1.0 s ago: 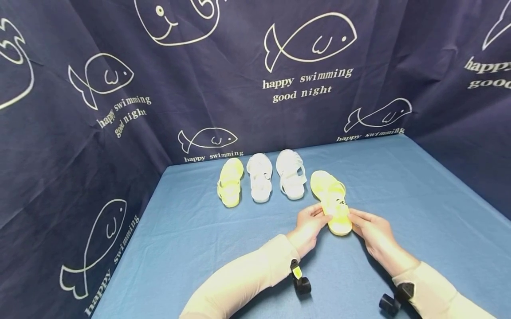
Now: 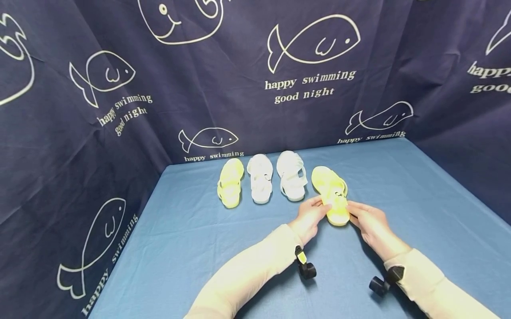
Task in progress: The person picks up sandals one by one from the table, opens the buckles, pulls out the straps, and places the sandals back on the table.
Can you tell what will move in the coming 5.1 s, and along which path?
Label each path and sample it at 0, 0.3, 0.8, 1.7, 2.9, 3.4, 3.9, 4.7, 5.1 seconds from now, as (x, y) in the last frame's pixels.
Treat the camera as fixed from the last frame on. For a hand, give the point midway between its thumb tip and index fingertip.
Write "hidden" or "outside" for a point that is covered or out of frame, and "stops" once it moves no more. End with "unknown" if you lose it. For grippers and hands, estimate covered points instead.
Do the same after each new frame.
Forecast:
yellow sandal: (331, 195) (332, 191) (330, 187) (328, 180) (327, 172) stops
left hand: (335, 201) (334, 197) (335, 193) (332, 185) (329, 178) (330, 177) (332, 176) (331, 171) (326, 169)
right hand: (351, 204) (351, 201) (350, 195) (347, 187) (344, 179) (345, 179) (345, 178) (346, 167) (341, 162)

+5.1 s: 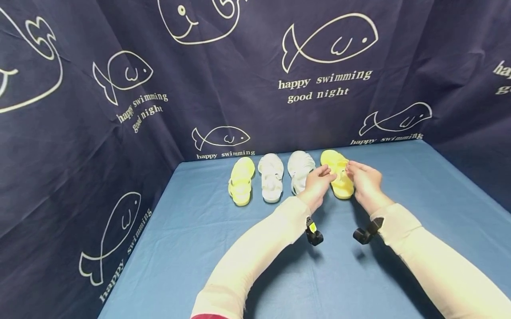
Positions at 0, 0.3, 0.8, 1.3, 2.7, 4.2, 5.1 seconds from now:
white sandal: (302, 173) (302, 173) (302, 173) (302, 173) (303, 176) (306, 186) (308, 196)
left hand: (338, 170) (334, 167) (322, 166) (310, 166) (303, 180) (309, 192) (312, 204)
right hand: (355, 163) (351, 162) (337, 163) (330, 166) (320, 179) (326, 190) (329, 202)

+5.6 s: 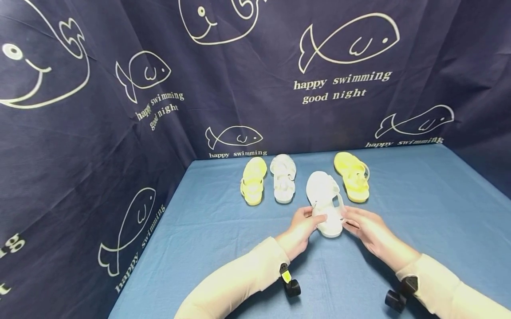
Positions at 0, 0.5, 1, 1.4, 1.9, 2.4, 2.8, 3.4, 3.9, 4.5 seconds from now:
left hand: (328, 214) (327, 217) (327, 216) (323, 214) (323, 213) (321, 216) (321, 216) (320, 216) stops
right hand: (345, 211) (348, 215) (349, 215) (348, 200) (330, 183) (321, 197) (326, 207) (325, 210) stops

